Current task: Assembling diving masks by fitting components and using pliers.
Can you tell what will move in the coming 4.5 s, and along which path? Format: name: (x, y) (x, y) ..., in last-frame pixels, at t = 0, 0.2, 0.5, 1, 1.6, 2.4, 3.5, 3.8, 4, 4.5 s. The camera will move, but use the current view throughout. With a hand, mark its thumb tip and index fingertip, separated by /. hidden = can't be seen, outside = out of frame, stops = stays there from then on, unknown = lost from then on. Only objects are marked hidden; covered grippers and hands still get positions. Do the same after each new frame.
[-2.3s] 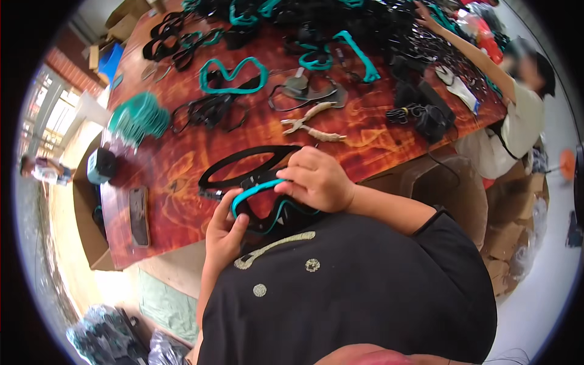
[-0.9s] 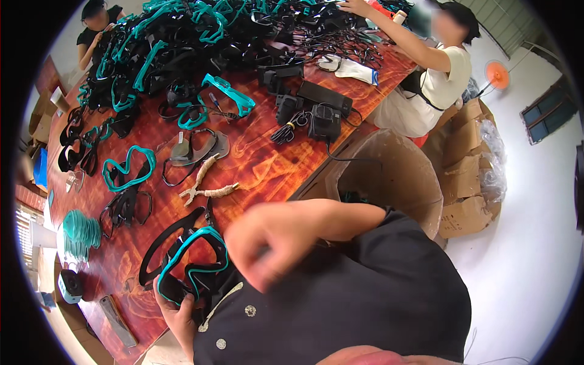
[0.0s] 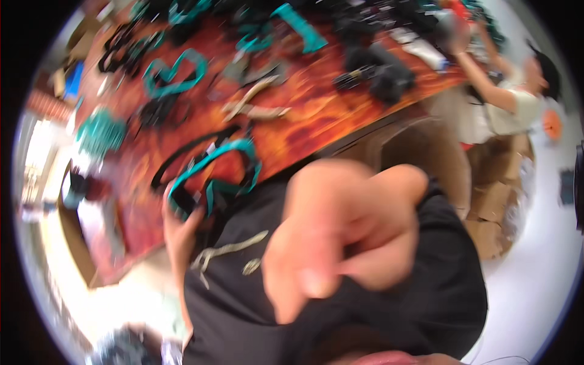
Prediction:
teal and black diving mask: (214, 178) (215, 177) (222, 178) (222, 177) (223, 178) (206, 166) (211, 171) stops
left hand: (200, 208)/(178, 180) (204, 210)/(178, 181) (208, 208)/(181, 179) (206, 203)/(180, 176) (183, 199)/(181, 181) (162, 200)/(153, 177) (433, 201)/(426, 195) (447, 253)/(439, 227) (467, 248)/(452, 225) (429, 304)/(434, 281)
right hand: (346, 311)/(307, 310) (405, 342)/outside (421, 360)/outside (360, 352)/(289, 344) (293, 324)/(252, 335) (295, 96)/(290, 89) (295, 90)/(291, 88) (309, 121)/(306, 119) (301, 146)/(294, 144) (309, 173)/(300, 171)

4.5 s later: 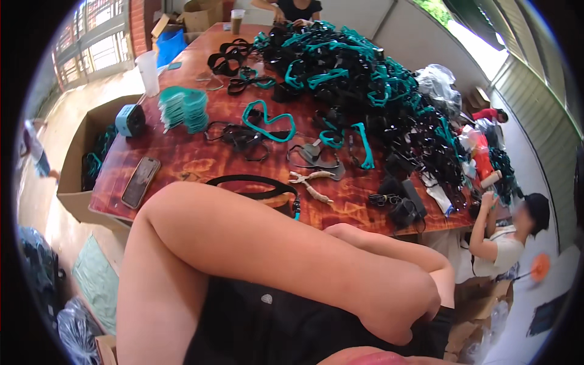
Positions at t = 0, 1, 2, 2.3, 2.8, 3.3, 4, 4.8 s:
teal and black diving mask: (274, 203) (274, 203) (265, 213) (230, 187) (244, 205) (244, 202) (245, 199) (243, 182)
pliers with wrapped handles: (308, 182) (308, 182) (308, 182) (307, 179) (319, 198) stops
clear mask lens: (321, 160) (321, 160) (321, 160) (321, 160) (321, 160) (321, 160) (317, 159) (268, 203)
left hand: (402, 334)/(405, 325) (278, 321)/(306, 300) (232, 205)/(234, 196) (189, 193)/(194, 179) (214, 201)/(211, 183) (218, 204)/(209, 182) (217, 204)/(210, 180) (270, 205)/(277, 201)
right hand: (322, 250)/(315, 246) (341, 118)/(335, 103) (296, 211)/(293, 197) (310, 205)/(312, 192) (332, 209)/(335, 206) (316, 169)/(322, 167) (319, 172)/(327, 162) (319, 216)/(307, 197)

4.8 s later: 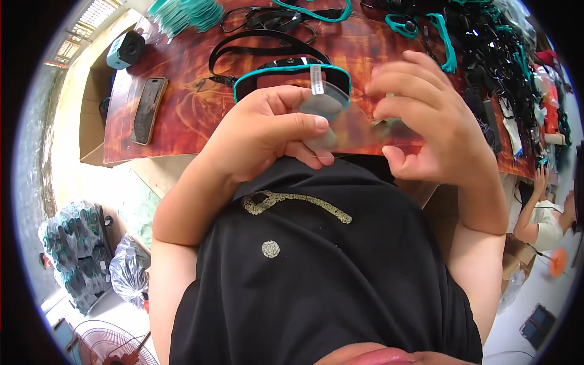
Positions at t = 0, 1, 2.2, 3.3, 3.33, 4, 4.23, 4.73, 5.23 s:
teal and black diving mask: (287, 78) (287, 78) (289, 88) (293, 105) (293, 106) (291, 108) (292, 106) (290, 113) (287, 115)
clear mask lens: (319, 114) (328, 122) (321, 102) (296, 103) (296, 104) (296, 104) (295, 102) (293, 109) (290, 111)
left hand: (323, 121)/(334, 109) (258, 105)/(280, 93) (244, 99)/(245, 81) (244, 100)/(261, 94) (244, 100)/(261, 93) (242, 99)/(262, 95) (247, 99)/(264, 97) (260, 121)/(258, 99) (257, 114)/(257, 100)
right hand: (398, 140)/(386, 112) (342, 122)/(328, 113) (330, 95)/(325, 83) (310, 91)/(304, 75) (311, 92)/(304, 76) (312, 98)/(304, 80) (313, 98)/(306, 81) (324, 101)/(324, 84) (310, 106)/(321, 92)

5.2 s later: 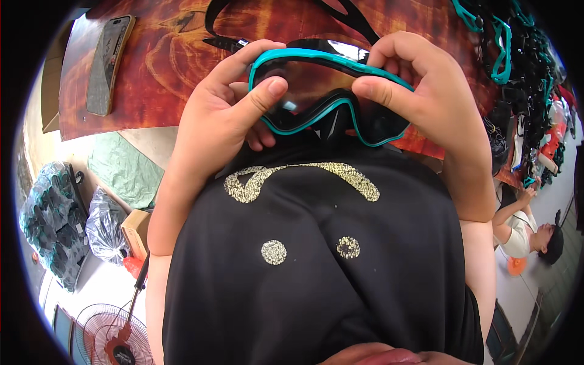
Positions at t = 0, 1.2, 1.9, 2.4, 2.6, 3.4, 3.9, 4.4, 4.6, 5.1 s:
teal and black diving mask: (333, 94) (337, 78) (352, 76) (345, 87) (351, 87) (360, 82) (369, 128) (319, 93) (313, 97) (297, 112)
clear mask lens: (335, 87) (342, 69) (353, 66) (348, 76) (353, 75) (362, 72) (354, 137) hidden hidden hidden
left hand: (284, 83)/(276, 52) (211, 32)/(337, 25) (306, 62)/(290, 28) (297, 82)/(277, 45) (300, 84)/(284, 47) (315, 96)/(296, 36) (253, 19)/(333, 52) (292, 48)/outside (305, 45)/outside (291, 49)/(228, 6)
right hand: (362, 85)/(381, 70) (335, 52)/(385, 66) (365, 48)/(400, 44) (392, 114)/(394, 69) (394, 112)/(401, 70) (391, 119)/(416, 67) (391, 181)/(444, 124) (339, 159)/(321, 167) (341, 148)/(311, 175) (364, 160)/(367, 110)

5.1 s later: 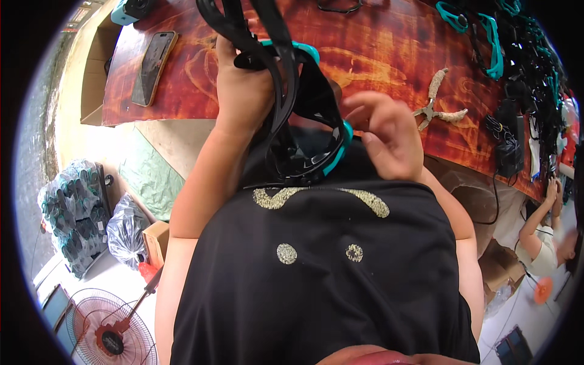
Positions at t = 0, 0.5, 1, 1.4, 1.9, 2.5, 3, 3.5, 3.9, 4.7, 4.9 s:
teal and black diving mask: (301, 109) (305, 119) (308, 111) (295, 115) (295, 109) (296, 139) (342, 124) (350, 115) (342, 109) (331, 110) (328, 24)
clear mask lens: hidden hidden hidden hidden (300, 95) (296, 127) (343, 113) (350, 102) (344, 95) (334, 97) (325, 11)
left hand: (292, 57)/(247, 27) (304, 57)/(240, 3) (276, 66)/(216, 30) (189, 50)/(174, 18) (303, 119)/(316, 88) (210, 122)/(238, 86) (282, 111)/(285, 72) (299, 108)/(294, 87) (289, 115)/(276, 76) (268, 111)/(262, 76) (232, 29)/(220, 1)
right hand: (358, 145)/(353, 98) (340, 153)/(339, 83) (391, 111)/(342, 66) (327, 115)/(289, 121) (333, 137)/(329, 85) (333, 169)/(337, 98) (369, 137)/(374, 82) (401, 123)/(403, 90) (388, 130)/(401, 80) (382, 135)/(386, 81) (390, 60)/(406, 3)

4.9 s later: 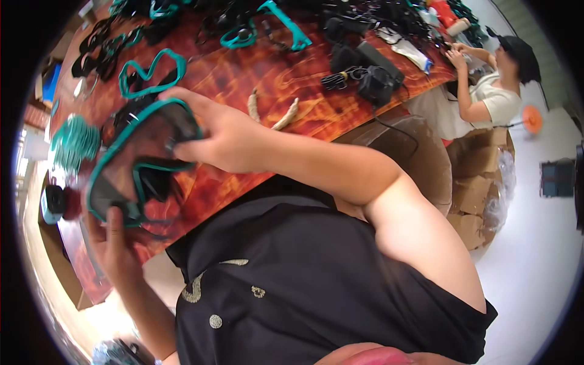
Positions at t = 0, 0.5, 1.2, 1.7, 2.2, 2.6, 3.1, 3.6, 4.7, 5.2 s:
teal and black diving mask: (144, 162) (180, 175) (186, 170) (201, 183) (200, 174) (195, 173) (193, 178) (194, 177) (184, 185) (185, 184)
clear mask lens: (137, 157) (179, 171) (184, 166) (200, 181) (199, 172) (192, 167) (190, 173) (190, 171) (183, 182) (186, 184)
black lens retaining ring: hidden hidden (129, 117) (129, 117) (131, 107) (129, 107) (150, 120) (190, 144) (195, 180) (198, 183)
left hand: (109, 207)/(94, 188) (151, 206)/(135, 191) (157, 203)/(143, 185) (179, 211)/(160, 185) (178, 203)/(165, 177) (167, 194)/(160, 175) (160, 202)/(155, 183) (149, 199)/(156, 182) (174, 197)/(159, 179) (178, 200)/(161, 181)
right hand: (178, 158)/(165, 101) (217, 176)/(202, 126) (218, 167)/(207, 122) (184, 83)/(180, 83) (122, 91)/(129, 84) (123, 88)/(122, 84) unknown

